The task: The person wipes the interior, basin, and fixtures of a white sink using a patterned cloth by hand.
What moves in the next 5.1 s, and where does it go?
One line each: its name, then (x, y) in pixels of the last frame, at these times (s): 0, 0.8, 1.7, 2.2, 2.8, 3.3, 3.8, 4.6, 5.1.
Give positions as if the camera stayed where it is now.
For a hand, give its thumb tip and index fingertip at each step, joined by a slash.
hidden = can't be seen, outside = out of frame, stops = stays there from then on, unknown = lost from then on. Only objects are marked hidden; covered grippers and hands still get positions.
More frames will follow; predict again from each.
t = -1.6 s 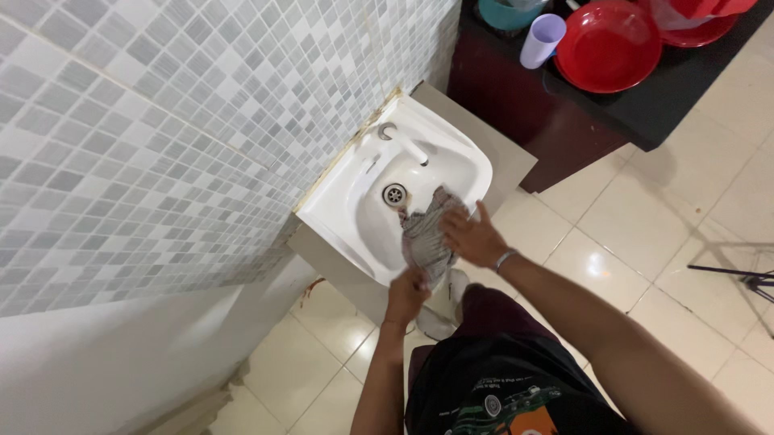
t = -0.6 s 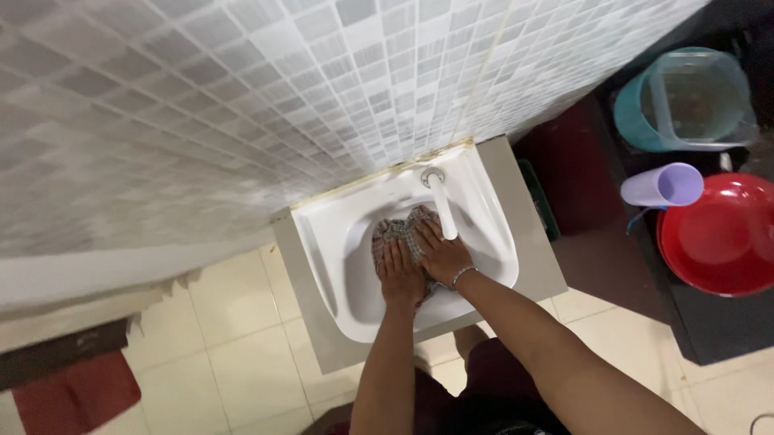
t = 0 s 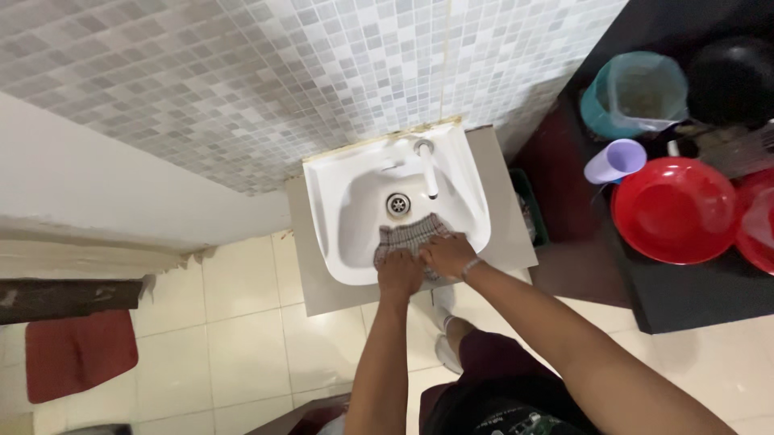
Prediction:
gray plaid cloth: (415, 244) (453, 169) (457, 189) (414, 230) (391, 222) (387, 205) (367, 260) (326, 209) (324, 203)
left hand: (418, 257)/(407, 253) (477, 183)/(454, 164) (482, 221)/(469, 194) (406, 246)/(398, 239) (379, 231)/(368, 214) (381, 225)/(376, 206) (351, 272)/(355, 254) (267, 245)/(261, 221) (278, 236)/(278, 213)
right hand: (427, 258)/(425, 252) (477, 149)/(465, 126) (474, 196)/(464, 186) (416, 244)/(414, 236) (382, 226)/(403, 200) (382, 219)/(388, 197) (359, 260)/(367, 249) (296, 203)/(328, 178) (298, 198)/(319, 170)

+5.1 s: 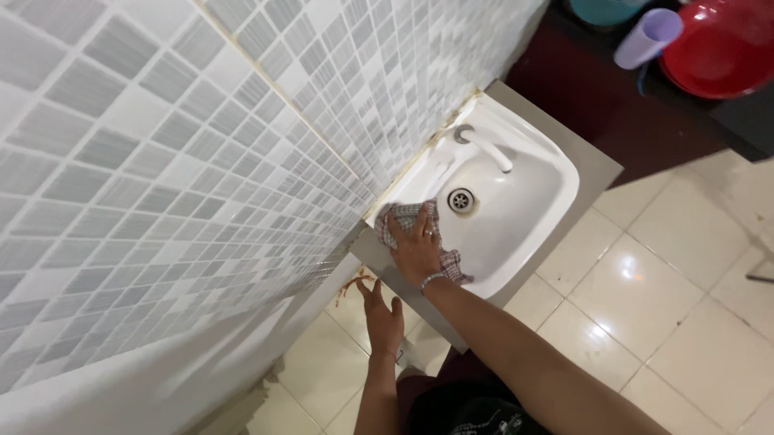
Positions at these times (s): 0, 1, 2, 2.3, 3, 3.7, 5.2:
gray plaid cloth: (418, 238) (410, 224) (454, 276) (463, 281) (472, 221) (464, 265) (518, 139)
left hand: (399, 299)/(379, 279) (366, 266)/(364, 244) (390, 281)/(395, 263) (405, 302)/(410, 283) (456, 268)/(449, 240) (451, 267)/(441, 248) (500, 253)/(486, 241)
right hand: (391, 252)/(392, 213) (395, 204)/(411, 184) (433, 276)/(434, 266) (453, 291)/(471, 277) (451, 210)/(472, 184) (465, 274)/(464, 253) (529, 164)/(506, 143)

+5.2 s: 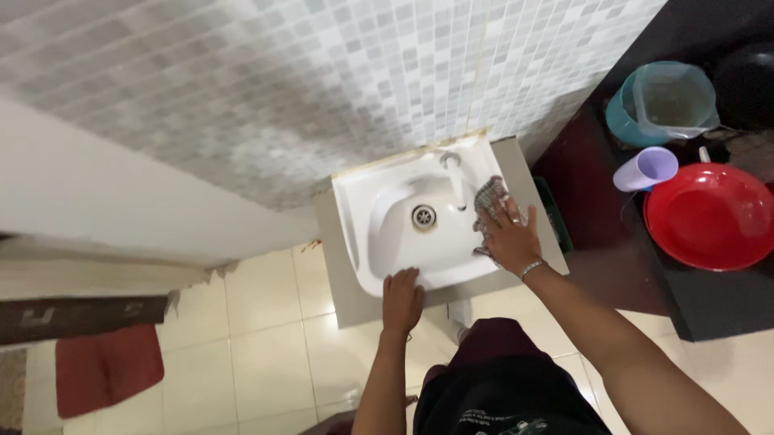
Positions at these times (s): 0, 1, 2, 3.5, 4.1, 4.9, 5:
gray plaid cloth: (493, 213) (435, 266) (419, 254) (370, 248) (364, 259) (386, 193) (384, 195)
left hand: (419, 288)/(416, 273) (397, 335)/(392, 322) (337, 312)/(335, 299) (302, 282)/(309, 274) (288, 262)/(299, 257) (299, 229)/(307, 227) (302, 230)/(311, 228)
right hand: (489, 237)/(482, 210) (425, 259)/(430, 250) (403, 265)/(394, 248) (354, 247)/(358, 223) (336, 235)/(353, 219) (416, 176)/(443, 184) (402, 178)/(429, 184)

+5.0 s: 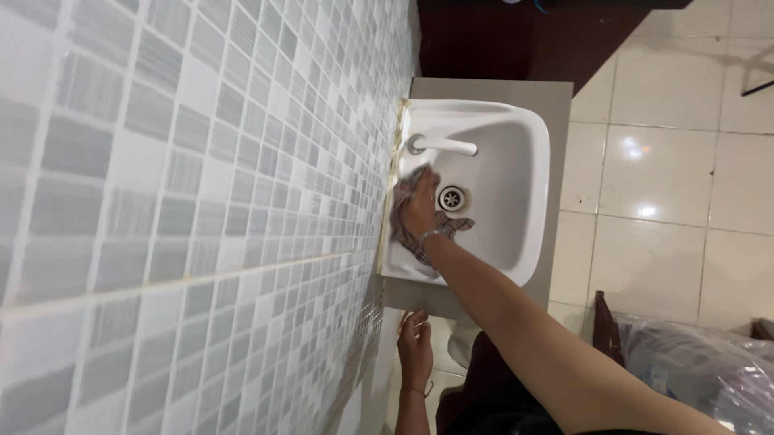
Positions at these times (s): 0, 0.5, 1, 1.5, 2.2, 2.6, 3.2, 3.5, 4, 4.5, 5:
gray plaid cloth: (420, 217) (512, 275) (517, 259) (532, 149) (546, 201) (535, 216) (480, 158) (484, 170) (551, 157) (500, 85) (440, 76)
left hand: (426, 323)/(425, 313) (478, 335)/(479, 322) (477, 310)/(480, 297) (493, 257)/(490, 245) (510, 262)/(505, 252) (510, 265)/(495, 250) (515, 244)/(506, 234) (523, 233)/(504, 226) (536, 224)/(505, 236) (513, 173)/(489, 184) (519, 150)/(502, 164)
right hand: (408, 190)/(429, 163) (489, 290)/(495, 264) (505, 255)/(539, 223) (513, 133)/(535, 97) (523, 233)/(521, 206) (517, 242)/(506, 222) (465, 179)/(443, 149) (474, 196)/(450, 168) (568, 166)/(528, 151) (488, 102)/(450, 89) (431, 111)/(389, 94)

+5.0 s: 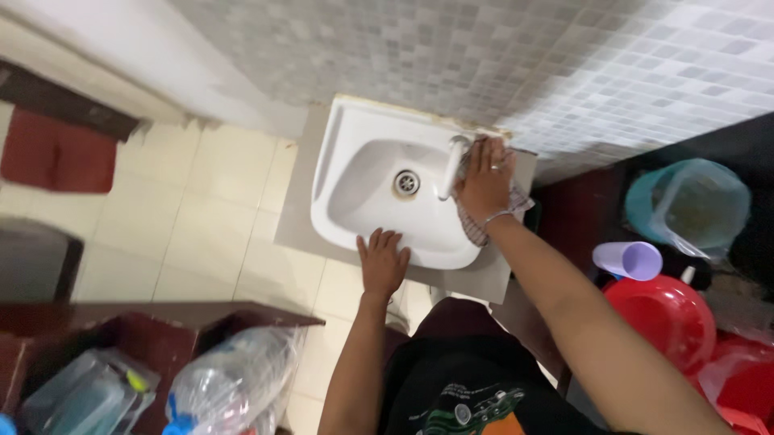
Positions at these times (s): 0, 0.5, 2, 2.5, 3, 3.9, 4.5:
gray plaid cloth: (486, 193) (468, 235) (352, 176) (313, 217) (326, 191) (344, 169) (326, 225)
left hand: (406, 252)/(397, 237) (387, 255)/(389, 242) (263, 203)/(272, 197) (230, 176)/(242, 173) (246, 169)/(258, 168) (274, 184)/(278, 193) (296, 174)/(300, 181)
right hand: (456, 181)/(479, 144) (441, 253)/(446, 236) (363, 142)/(391, 155) (293, 201)/(310, 183) (309, 144)/(334, 134) (353, 139)/(380, 165) (308, 216)/(320, 215)

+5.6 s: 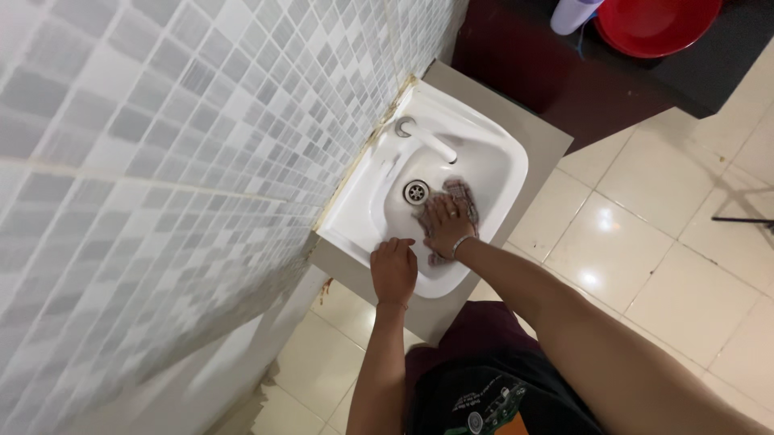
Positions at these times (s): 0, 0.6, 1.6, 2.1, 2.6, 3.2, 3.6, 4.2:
gray plaid cloth: (450, 217) (450, 270) (434, 211) (456, 226) (502, 194) (467, 98) (458, 90) (507, 146)
left hand: (408, 250)/(413, 244) (440, 293)/(438, 291) (440, 204)/(413, 203) (475, 228)/(464, 231) (527, 203)/(503, 184) (483, 89)/(445, 82) (477, 81)/(440, 72) (533, 172)/(503, 167)
right hand: (424, 240)/(429, 204) (454, 278)/(446, 264) (443, 202)/(423, 180) (483, 220)/(478, 211) (548, 175)/(519, 156) (526, 89)/(504, 60) (532, 76)/(508, 58) (519, 181)/(499, 172)

